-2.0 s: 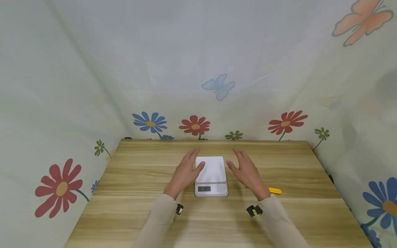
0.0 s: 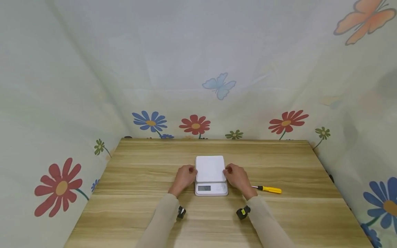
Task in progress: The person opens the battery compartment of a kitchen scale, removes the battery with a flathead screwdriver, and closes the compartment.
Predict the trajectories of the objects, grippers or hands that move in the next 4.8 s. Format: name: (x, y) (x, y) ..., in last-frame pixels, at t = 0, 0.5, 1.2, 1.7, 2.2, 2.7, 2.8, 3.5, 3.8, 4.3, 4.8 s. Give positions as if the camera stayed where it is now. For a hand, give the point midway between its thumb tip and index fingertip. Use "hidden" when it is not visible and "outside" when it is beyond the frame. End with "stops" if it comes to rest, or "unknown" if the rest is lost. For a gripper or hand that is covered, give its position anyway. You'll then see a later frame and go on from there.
white digital kitchen scale: (211, 175) (211, 175) (211, 175) (211, 174) (212, 173) (212, 171) (212, 170) (213, 166) (213, 165) (212, 162) (213, 161)
left hand: (193, 168) (193, 170) (193, 169) (193, 168) (194, 165) (194, 163) (194, 162) (194, 159) stops
right hand: (220, 168) (220, 170) (220, 169) (221, 168) (222, 166) (223, 164) (223, 163) (224, 160) stops

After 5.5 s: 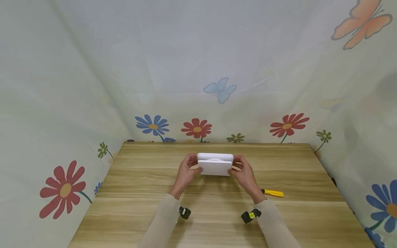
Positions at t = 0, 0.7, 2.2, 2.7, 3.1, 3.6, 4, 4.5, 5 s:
white digital kitchen scale: (215, 164) (216, 166) (215, 168) (214, 170) (214, 171) stops
left hand: (197, 161) (197, 164) (194, 163) (195, 163) (195, 166) (196, 170) (198, 174) (198, 176) (194, 168)
right hand: (225, 164) (226, 166) (226, 170) (227, 167) (226, 168) (224, 172) (224, 174) (225, 175) (229, 175)

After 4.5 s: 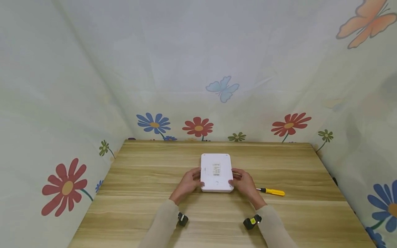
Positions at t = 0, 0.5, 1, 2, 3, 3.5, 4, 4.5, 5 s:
left hand: (199, 175) (195, 167) (194, 160) (198, 153) (199, 155) (198, 158) (196, 160) (195, 164) (194, 167)
right hand: (226, 174) (230, 174) (231, 180) (228, 187) (228, 187) (230, 186) (231, 183) (233, 180) (235, 177)

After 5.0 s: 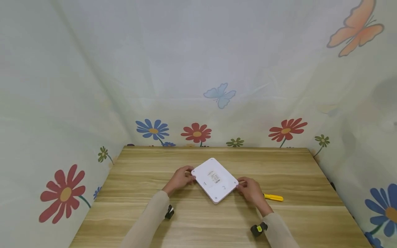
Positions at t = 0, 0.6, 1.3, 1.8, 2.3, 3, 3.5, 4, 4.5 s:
left hand: (192, 173) (192, 175) (193, 179) (193, 181) (193, 182) (191, 175) stops
right hand: (233, 182) (233, 177) (232, 170) (230, 167) (228, 164) (228, 163) (226, 164) (223, 171) (217, 177)

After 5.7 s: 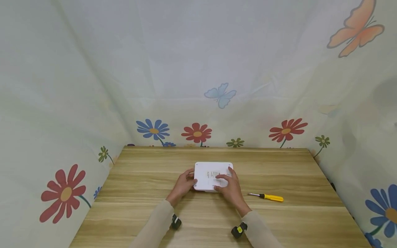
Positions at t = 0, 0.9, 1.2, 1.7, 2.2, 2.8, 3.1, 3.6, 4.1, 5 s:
small white battery cover: (213, 182) (213, 182) (213, 182) (213, 181) (213, 181) (214, 181) (213, 180) (213, 177) (214, 173) (227, 167)
right hand: (212, 182) (210, 182) (210, 182) (210, 183) (210, 183) (211, 181) (210, 180) (210, 176) (212, 172) (225, 164)

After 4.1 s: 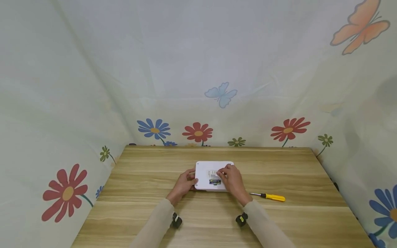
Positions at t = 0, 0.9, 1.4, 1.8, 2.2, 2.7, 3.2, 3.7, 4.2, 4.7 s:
small white battery cover: (215, 173) (228, 166) (236, 162) (240, 160) (243, 159) (247, 159) (249, 160) (246, 161) stops
right hand: (213, 171) (226, 163) (234, 158) (239, 156) (242, 155) (246, 154) (247, 155) (244, 157) stops

